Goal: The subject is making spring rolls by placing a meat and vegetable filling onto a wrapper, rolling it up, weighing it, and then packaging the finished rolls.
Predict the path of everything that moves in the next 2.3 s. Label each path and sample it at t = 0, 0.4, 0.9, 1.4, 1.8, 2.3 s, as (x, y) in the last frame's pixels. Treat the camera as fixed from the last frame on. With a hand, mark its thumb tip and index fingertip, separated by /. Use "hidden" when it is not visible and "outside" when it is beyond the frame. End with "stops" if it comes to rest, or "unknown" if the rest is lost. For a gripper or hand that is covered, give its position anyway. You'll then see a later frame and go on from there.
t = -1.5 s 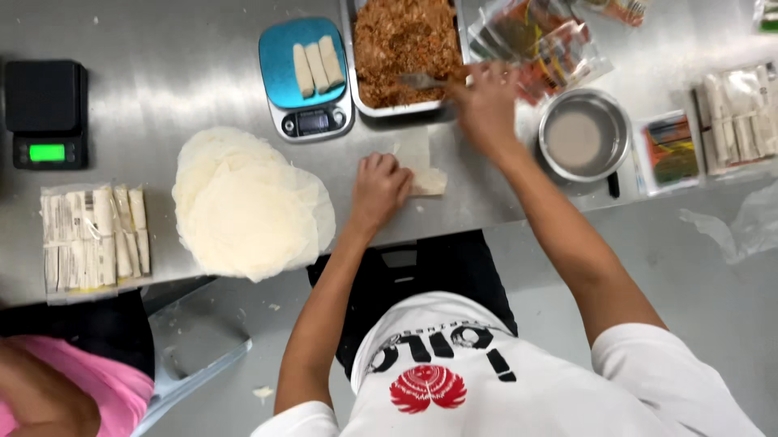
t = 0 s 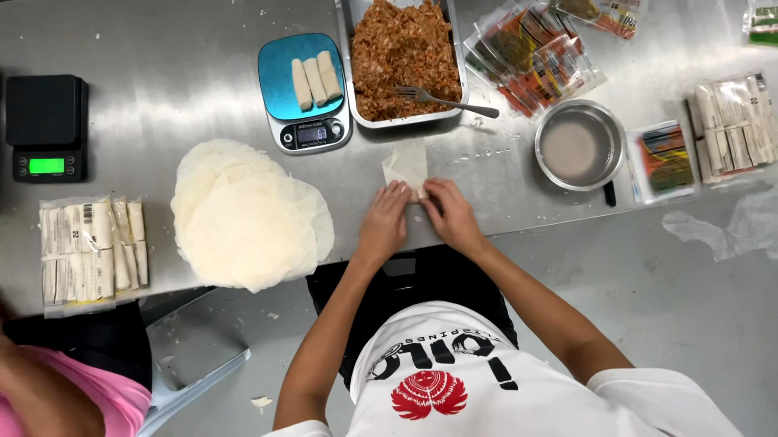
left hand: (403, 207)/(411, 189) (401, 205)/(406, 194) (410, 168)/(404, 168) (400, 187)/(403, 174) (412, 204)/(417, 186) (403, 209)/(412, 192)
right hand: (423, 201)/(418, 189) (424, 202)/(424, 196) (421, 168)/(424, 166) (424, 187)/(421, 178) (514, 152)/(553, 123) (412, 187)/(401, 164)

